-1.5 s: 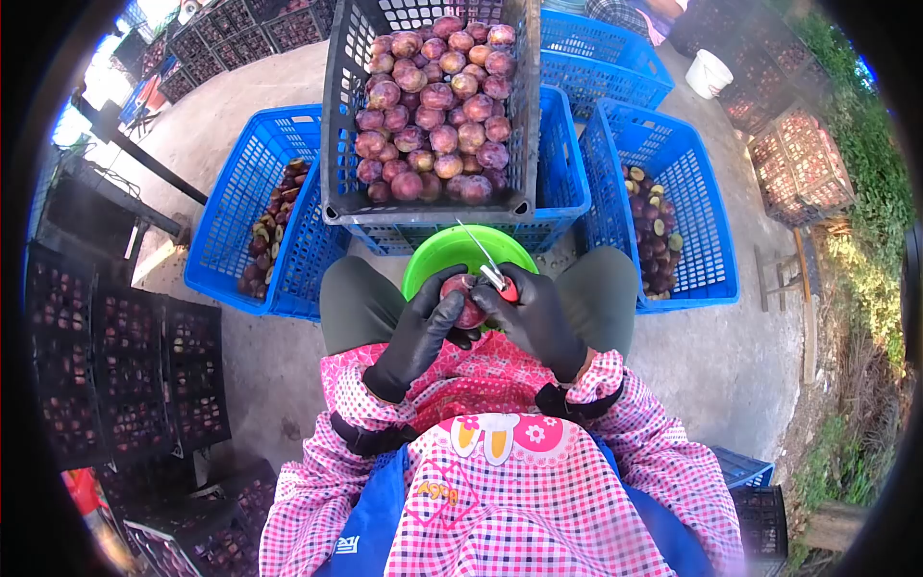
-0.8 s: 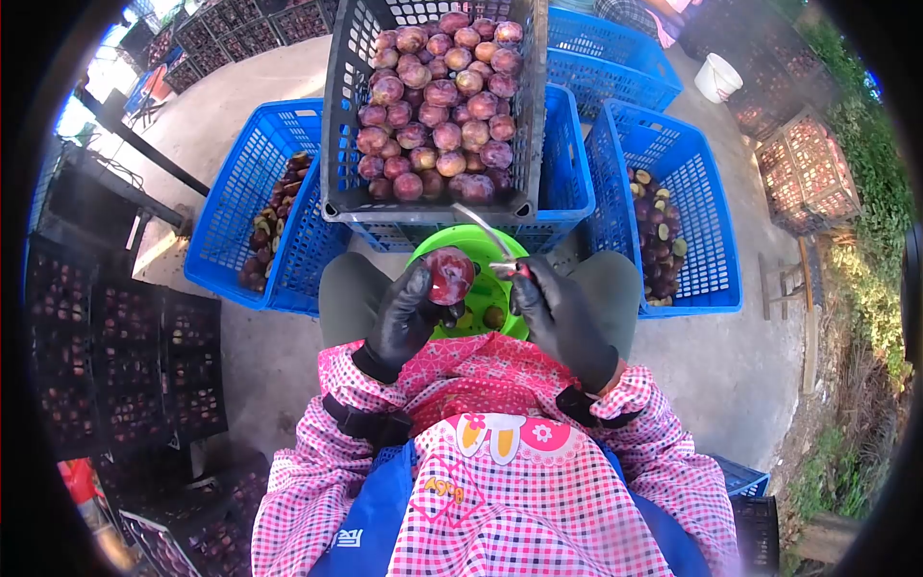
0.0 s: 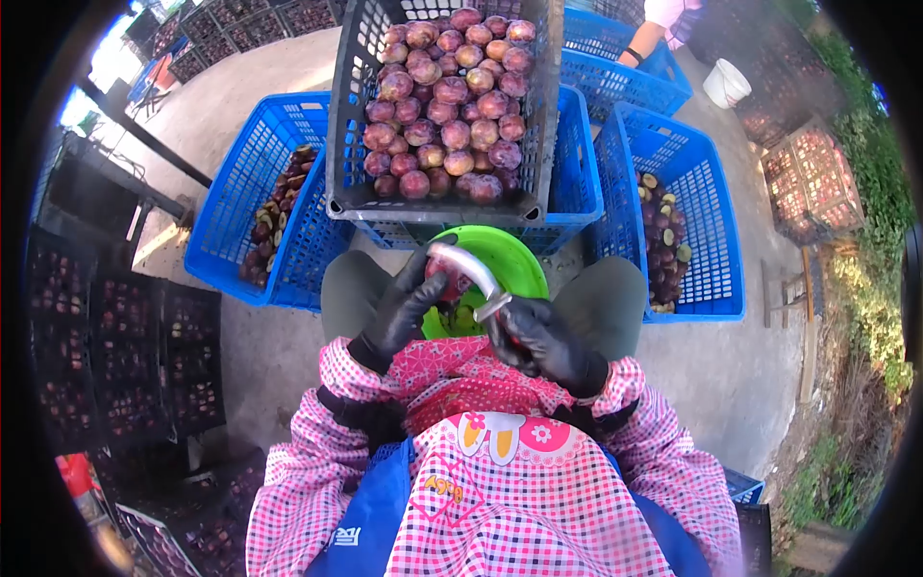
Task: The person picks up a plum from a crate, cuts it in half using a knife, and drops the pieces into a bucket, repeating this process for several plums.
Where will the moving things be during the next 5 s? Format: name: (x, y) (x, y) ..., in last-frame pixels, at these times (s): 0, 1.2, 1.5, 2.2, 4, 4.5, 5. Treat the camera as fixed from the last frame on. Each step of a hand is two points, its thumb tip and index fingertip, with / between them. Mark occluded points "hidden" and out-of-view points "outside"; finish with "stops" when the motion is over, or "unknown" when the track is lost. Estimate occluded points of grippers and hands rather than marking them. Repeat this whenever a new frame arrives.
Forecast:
curved knife with red handle: (487, 291) (488, 289) (486, 296) (488, 293) (529, 226) (685, 207) (548, 198)
dark red plum: (446, 277) (477, 265) (474, 268) (475, 269) (490, 276) hidden hidden
red and yellow plum: (414, 185) (414, 185) (414, 185) (414, 185) (414, 185) (414, 185) (456, 173)
left hand: (441, 277)/(453, 248) (472, 276)/(469, 244) (465, 269)/(481, 249) (474, 283)/(474, 251) (458, 263)/(500, 256) (399, 174)/(384, 151) (438, 162)/(456, 165)
right hand: (498, 312)/(486, 341) (479, 314)/(491, 306) (476, 317)/(487, 310) (478, 314)/(485, 306) (519, 254)/(501, 249) (665, 206)/(684, 205) (545, 229)/(546, 226)

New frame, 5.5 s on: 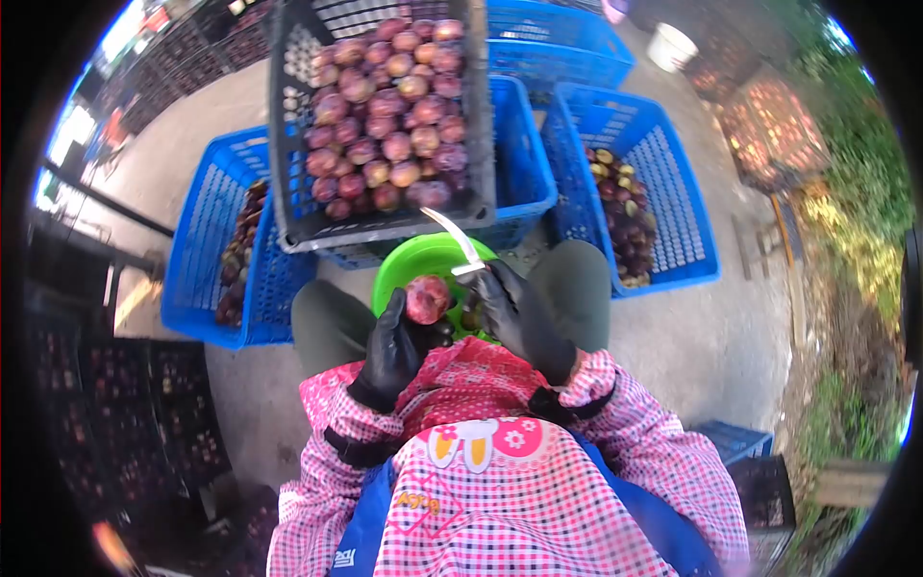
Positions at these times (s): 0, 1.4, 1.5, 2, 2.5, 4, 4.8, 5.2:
curved knife with red handle: (467, 255) (441, 306) (441, 306) (446, 302) (448, 305) (449, 342) (508, 258) (616, 178)
red and yellow plum: (425, 299) (417, 288) (417, 288) (429, 288) (428, 284) hidden (396, 332) hidden
left hand: (396, 290)/(433, 282) (404, 295)/(418, 273) (405, 296)/(419, 273) (412, 288)/(427, 269) (429, 295)/(419, 266) (436, 338)/(451, 335) (357, 275)/(394, 283) (425, 194)/(406, 175)
right hand: (476, 282)/(465, 281) (451, 331)/(462, 322) (447, 329)/(461, 322) (446, 323)/(457, 311) (446, 324)/(457, 314) (441, 344)/(448, 324) (493, 274)/(505, 236) (592, 190)/(616, 177)

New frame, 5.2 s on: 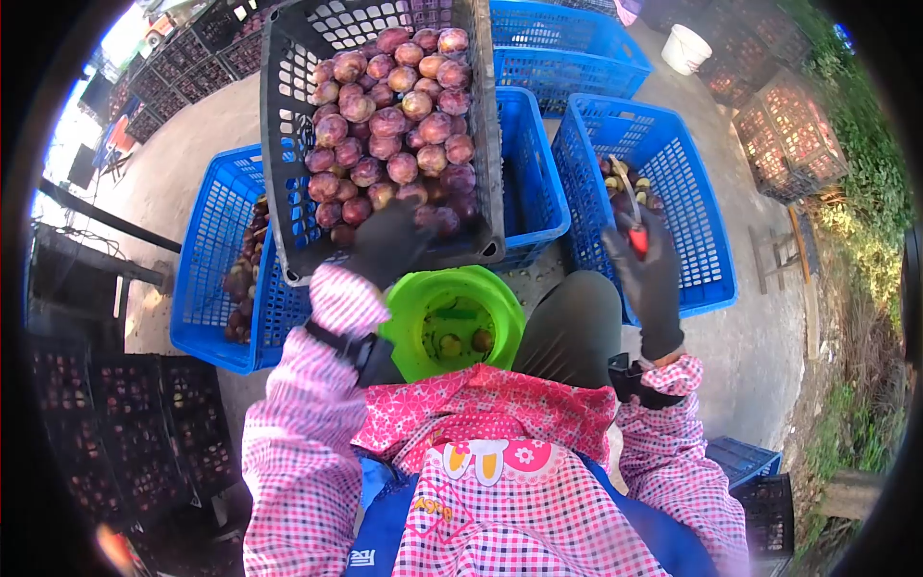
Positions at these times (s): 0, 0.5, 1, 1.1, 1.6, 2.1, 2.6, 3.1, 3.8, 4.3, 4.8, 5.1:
curved knife with red handle: (635, 216) (494, 270) (449, 329) (450, 334) (457, 347) (447, 348) (453, 350) (454, 346) (466, 303) (447, 353) (430, 410) (505, 277)
mottled purple plum: (441, 221) (432, 276) (435, 344) (433, 347) (422, 327) (430, 334) (436, 328) (435, 323) (453, 340) (464, 371) (463, 395) (473, 356)
left hand: (431, 225)/(411, 203) (398, 269)/(438, 253) (403, 340)/(443, 324) (413, 343)/(439, 322) (398, 334)/(418, 303) (410, 345)/(423, 312) (428, 344)/(423, 306) (441, 345)/(423, 310) (424, 337)/(444, 320) (456, 363)/(480, 357) (450, 364)/(480, 384) (443, 349)/(478, 379)
right hand: (609, 232)/(635, 213) (504, 300)/(506, 293) (457, 360)/(474, 352) (457, 362)/(473, 353) (460, 377)/(470, 362) (448, 374)/(461, 362) (447, 373)/(461, 358) (447, 372)/(456, 363) (434, 359)/(462, 319) (445, 376)/(472, 350) (445, 388)/(456, 375) (478, 348)/(472, 331)

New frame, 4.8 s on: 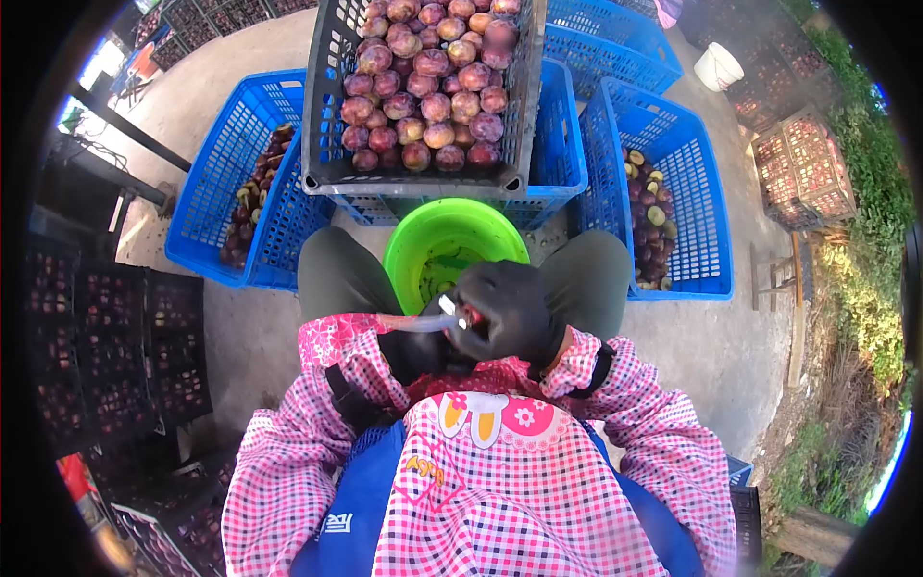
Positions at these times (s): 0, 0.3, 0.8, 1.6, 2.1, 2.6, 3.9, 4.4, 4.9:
curved knife with red handle: (437, 319) (533, 198) (510, 248) (602, 152) (471, 188) (448, 237) (451, 261) (458, 270) (463, 263)
mottled purple plum: (467, 317) (485, 278) (432, 315) hidden hidden hidden hidden hidden hidden
reddish plum: hidden hidden hidden hidden (431, 207) (427, 259) (434, 244) (443, 242) (447, 237)
left hand: (459, 285)/(486, 310) (458, 263)/(488, 299) (395, 230)/(444, 257) (454, 113)/(438, 92) (424, 216)/(430, 183) (416, 248)/(440, 234) (421, 252)/(430, 217) (428, 245)/(442, 217) (444, 246)/(449, 204)
right hand: (457, 297)/(470, 284) (496, 263)/(491, 247) (498, 257)/(511, 222) (597, 177)/(605, 161) (478, 220)/(477, 218) (455, 271)/(472, 266) (451, 293)/(465, 282) (448, 290)/(461, 273) (454, 289)/(461, 267)

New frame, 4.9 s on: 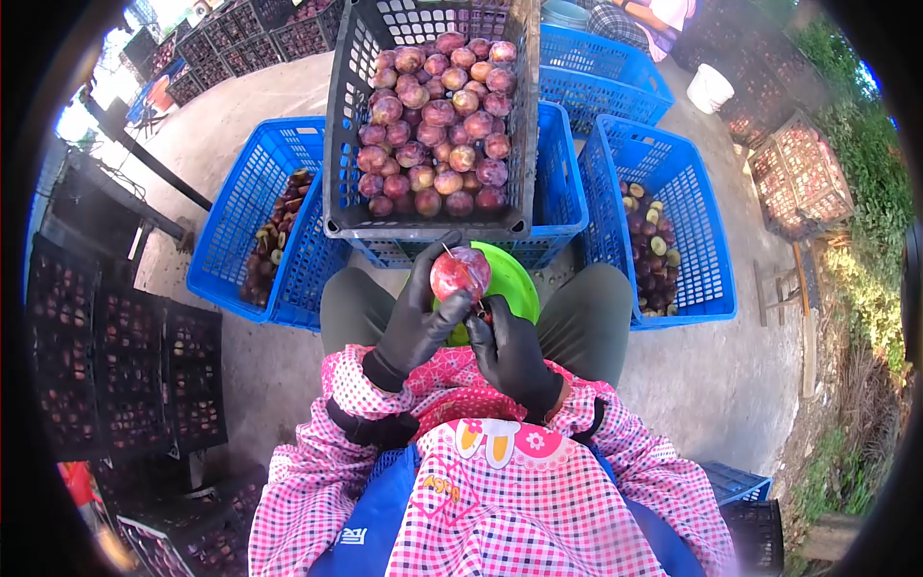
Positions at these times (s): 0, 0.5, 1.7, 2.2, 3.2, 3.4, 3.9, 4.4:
curved knife with red handle: (475, 299) (480, 302) (498, 258) (505, 265) (642, 198) (724, 209) (651, 196) (492, 234)
reddish plum: (460, 276) (463, 276) (482, 295) (489, 302) (600, 241) (686, 214) hidden hidden
left hand: (458, 282)/(460, 246) (452, 279)/(464, 256) (455, 281)/(477, 273) (453, 280)/(482, 286) (344, 261)/(364, 246) (274, 190)/(258, 183) (401, 120)/(387, 90) (459, 300)/(447, 242)
right hand: (467, 322)/(473, 303) (470, 322)/(477, 307) (464, 305)/(493, 269) (459, 315)/(491, 278) (612, 234)/(604, 223) (708, 206)/(712, 210) (634, 212)/(642, 206) (472, 264)/(474, 255)

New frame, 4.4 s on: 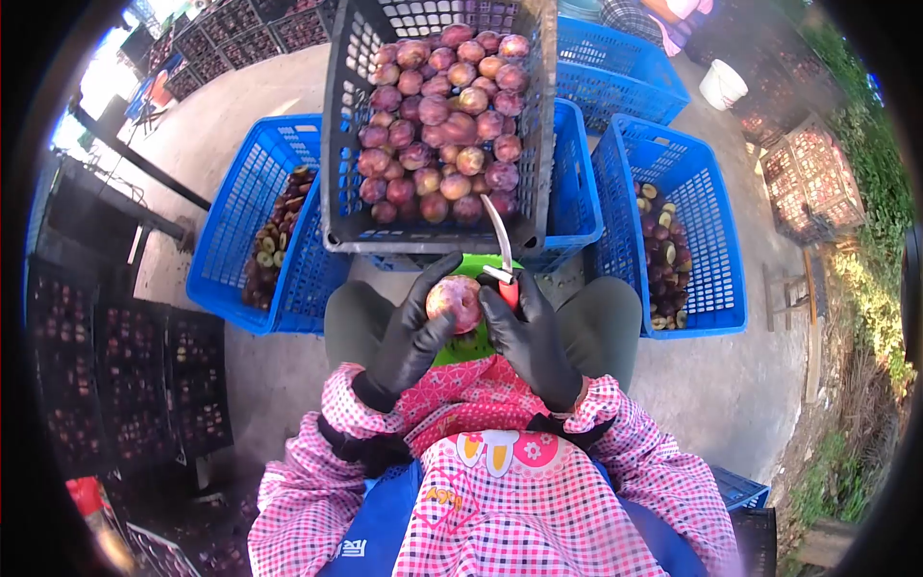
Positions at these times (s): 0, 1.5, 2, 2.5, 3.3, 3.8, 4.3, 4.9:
curved knife with red handle: (505, 260) (472, 333) (480, 326) (481, 338) (492, 287) (494, 318) (537, 252) (642, 256)
red and yellow plum: (454, 303) (451, 307) (466, 312) (461, 317) (475, 319) (493, 340) (493, 324) (371, 325)
left hand: (469, 338)/(455, 269) (452, 321)/(448, 286) (467, 324)/(462, 284) (459, 330)/(463, 289) (444, 315)/(480, 308) (475, 322)/(494, 321) (469, 304)/(502, 334) (361, 295)/(365, 257)
right hand: (483, 294)/(485, 280) (477, 356)/(491, 348) (473, 353)/(482, 340) (475, 358)/(482, 346) (465, 341)/(488, 289) (469, 357)/(495, 320) (535, 282)/(501, 290) (613, 268)/(630, 251)

